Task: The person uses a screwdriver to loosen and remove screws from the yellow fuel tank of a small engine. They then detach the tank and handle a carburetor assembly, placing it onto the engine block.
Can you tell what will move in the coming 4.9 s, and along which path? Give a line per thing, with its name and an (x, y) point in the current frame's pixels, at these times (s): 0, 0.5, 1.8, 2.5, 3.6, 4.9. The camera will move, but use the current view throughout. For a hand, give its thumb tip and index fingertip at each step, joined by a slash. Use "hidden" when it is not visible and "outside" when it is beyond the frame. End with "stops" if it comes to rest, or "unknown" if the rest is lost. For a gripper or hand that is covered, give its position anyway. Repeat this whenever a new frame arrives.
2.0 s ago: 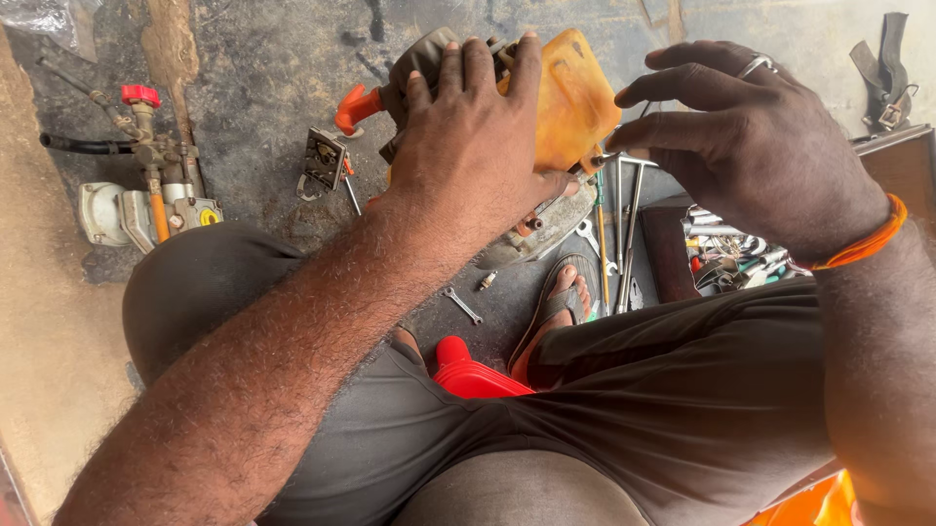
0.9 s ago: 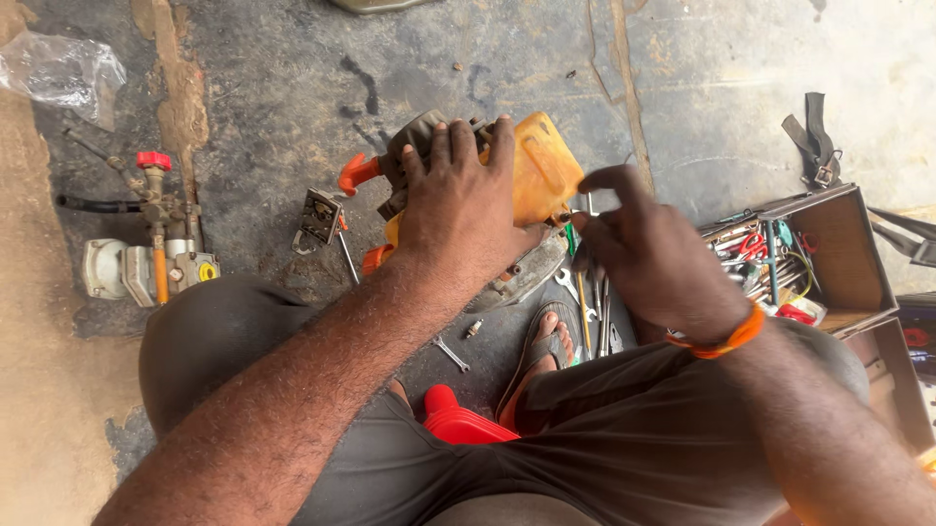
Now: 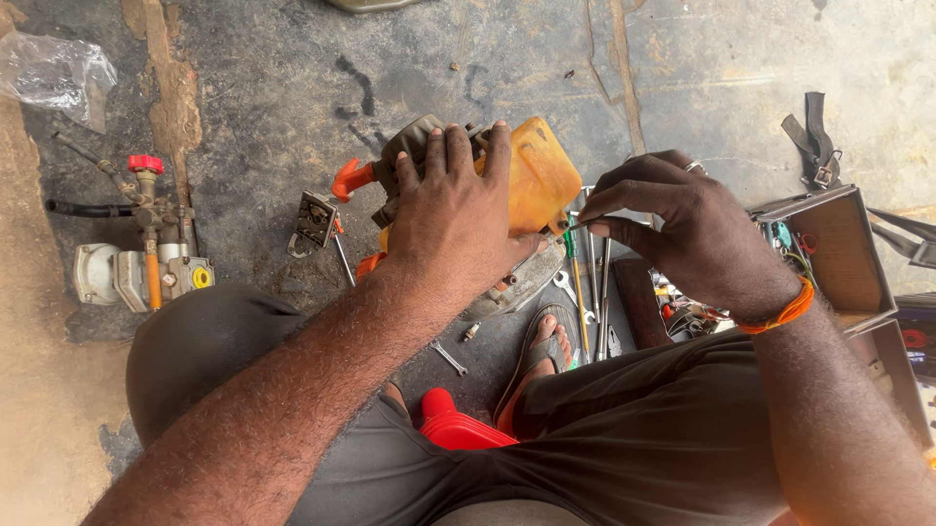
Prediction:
right hand: (593, 234)/(587, 217) (590, 227)/(581, 211) (579, 221)/(605, 235) (595, 229)/(596, 207) (593, 225)/(578, 206) (581, 225)/(595, 185)

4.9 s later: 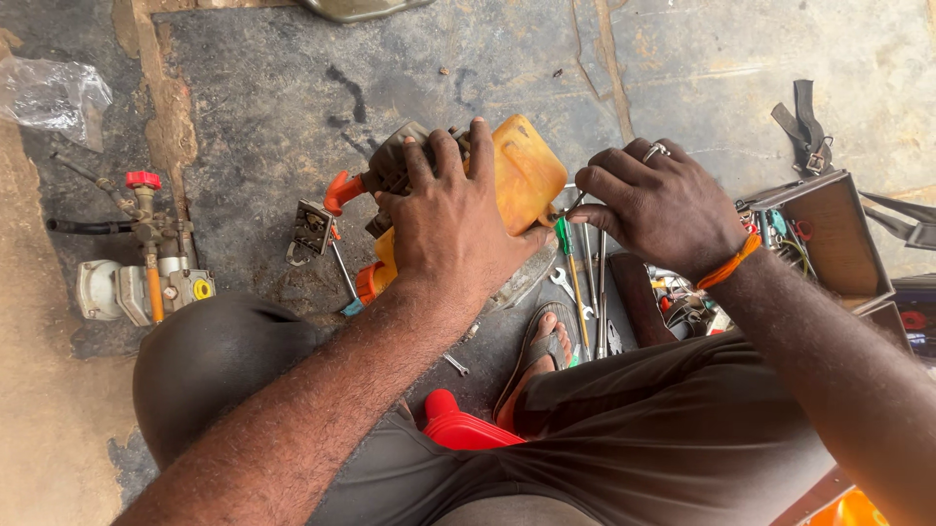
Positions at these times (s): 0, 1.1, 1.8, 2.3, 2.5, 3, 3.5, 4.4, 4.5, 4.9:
L-shaped hex key: (578, 200) (602, 221) (586, 199) (573, 215) (572, 213) (571, 214) (576, 189) (568, 203) stops
right hand: (572, 221)/(585, 181) (563, 235)/(571, 218) (602, 210)/(591, 190) (580, 224)/(567, 208) (580, 221)/(565, 205) (579, 224)/(564, 205) (584, 221)/(559, 207) (564, 232)/(562, 181) (565, 231)/(562, 173) (564, 225)/(569, 176)

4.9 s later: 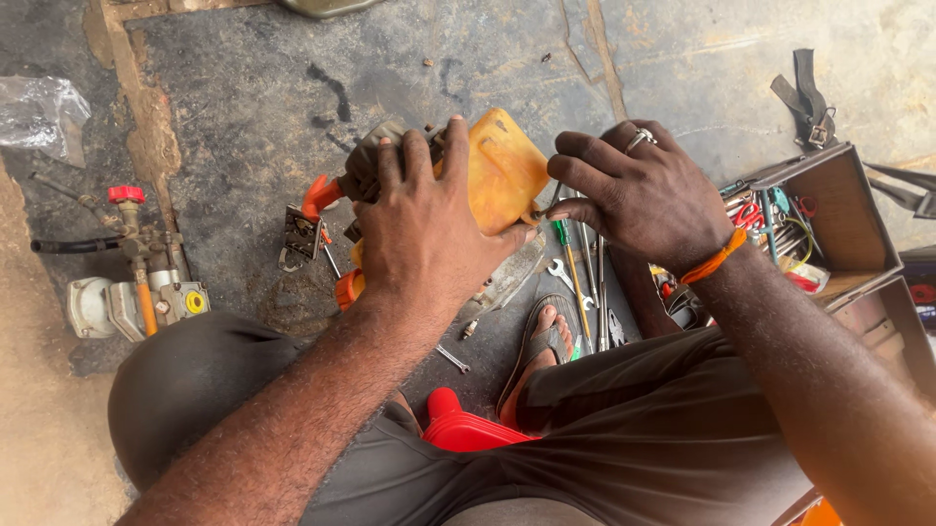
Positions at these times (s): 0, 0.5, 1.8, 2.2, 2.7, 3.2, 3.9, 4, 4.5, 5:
L-shaped hex key: (557, 191) (562, 214) (560, 189) (533, 246) (512, 268) (514, 273) (541, 280) (549, 281) (537, 290) (483, 296)
left hand: (530, 242)/(450, 118) (529, 241)/(457, 115) (513, 226)/(449, 115) (497, 219)/(441, 125) (485, 233)/(428, 138) (494, 232)/(432, 142) (473, 301)/(436, 146) (462, 312)/(433, 149) (459, 319)/(437, 162) (451, 306)/(425, 173)
right hand: (554, 219)/(556, 169) (550, 222)/(588, 209) (576, 213)/(577, 184) (542, 252)/(536, 235) (528, 281)/(517, 260) (533, 282)/(513, 264) (547, 305)/(541, 240) (569, 314)/(572, 259) (557, 335)/(548, 314) (478, 304)/(488, 281)

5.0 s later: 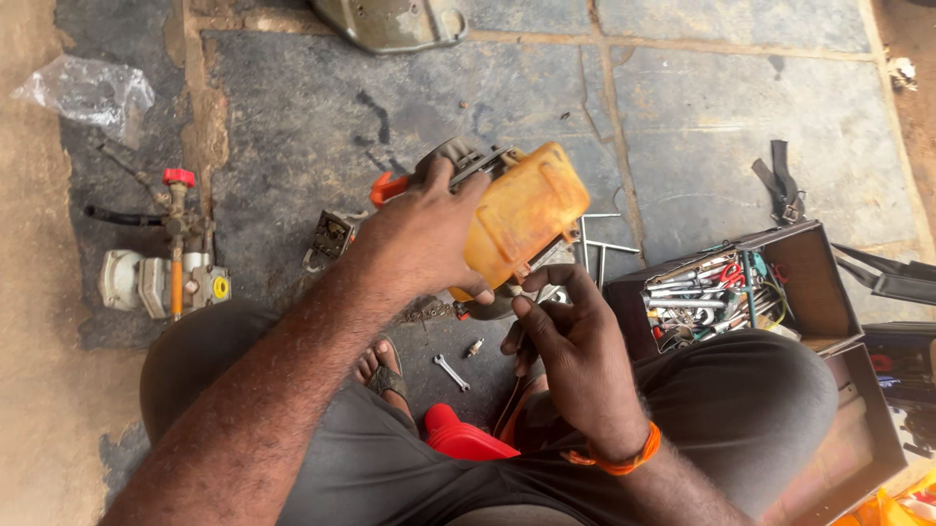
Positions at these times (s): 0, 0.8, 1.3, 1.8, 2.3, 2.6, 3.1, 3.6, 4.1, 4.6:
L-shaped hex key: (521, 298) (558, 276) (573, 266) (567, 267) (566, 268) (567, 269) (567, 268) (567, 261) (569, 215) (569, 265)
left hand: (485, 307)/(474, 187) (504, 310)/(461, 195) (524, 302)/(461, 192) (551, 291)/(545, 187) (544, 294)/(537, 257) (545, 295)/(538, 258) (544, 290)/(531, 260) (547, 288)/(532, 257) (545, 279)/(538, 251) (534, 307)/(493, 158)
right hand: (517, 303)/(525, 286) (557, 289)/(560, 270) (581, 284)/(577, 271) (590, 275)/(570, 254) (589, 279)/(565, 256) (596, 281)/(565, 257) (598, 278)/(566, 251) (588, 276)/(562, 246) (592, 270)/(564, 256) (585, 279)/(572, 231)

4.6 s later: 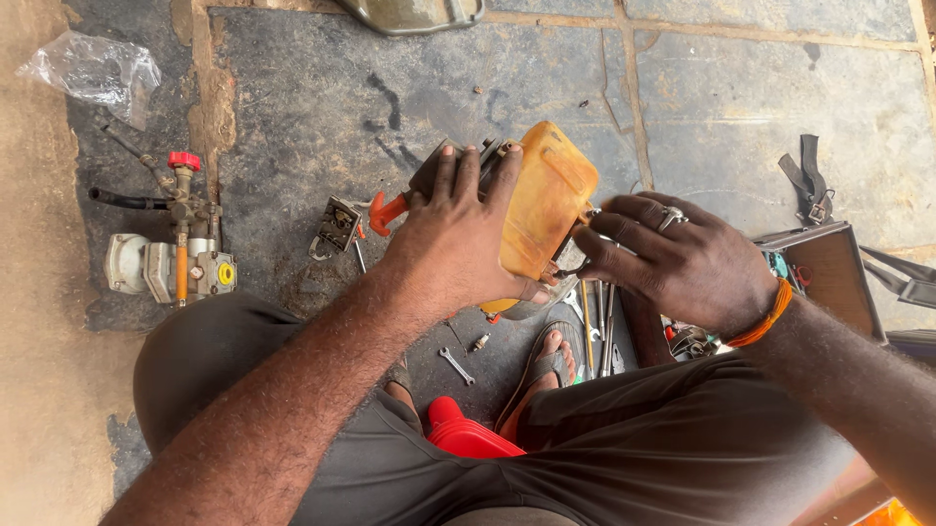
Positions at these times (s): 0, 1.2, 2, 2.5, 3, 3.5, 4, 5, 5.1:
L-shaped hex key: (579, 267) (553, 314) (574, 276) (571, 278) (573, 267) (582, 266) (573, 276) (534, 289) (534, 280)
left hand: (541, 308)/(504, 152) (540, 292)/(501, 147) (552, 297)/(548, 253) (558, 292)/(549, 253) (557, 293)/(552, 252) (541, 312)/(546, 169) (549, 300)/(547, 168) (544, 283)/(505, 138) (531, 278)/(504, 134)
right hand: (595, 282)/(584, 232) (565, 281)/(564, 266) (589, 287)/(580, 268) (603, 288)/(581, 273) (614, 296)/(568, 268) (584, 284)/(593, 250) (573, 296)/(575, 269) (515, 319)/(534, 259) (511, 305)/(531, 248)

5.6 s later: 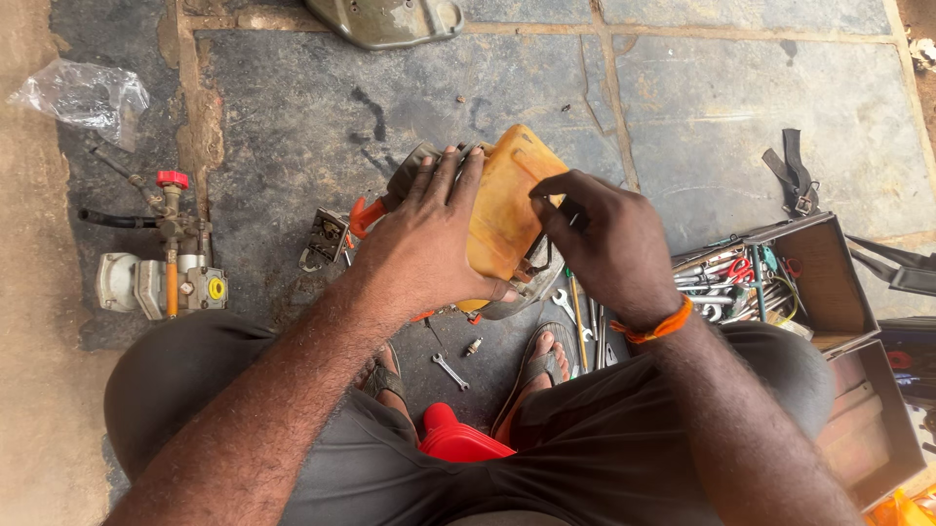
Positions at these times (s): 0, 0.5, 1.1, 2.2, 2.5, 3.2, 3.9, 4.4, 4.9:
L-shaped hex key: (548, 248) (564, 293) (523, 232) (541, 220) (564, 251) (553, 251) (532, 224) (563, 277) (513, 257)
right hand: (537, 208)/(542, 198) (584, 345)/(588, 328) (561, 294)/(516, 249) (551, 273)/(545, 232) (578, 257)/(568, 207) (570, 277)/(567, 238) (568, 291)/(541, 243) (597, 304)/(588, 283) (576, 294)/(558, 253)

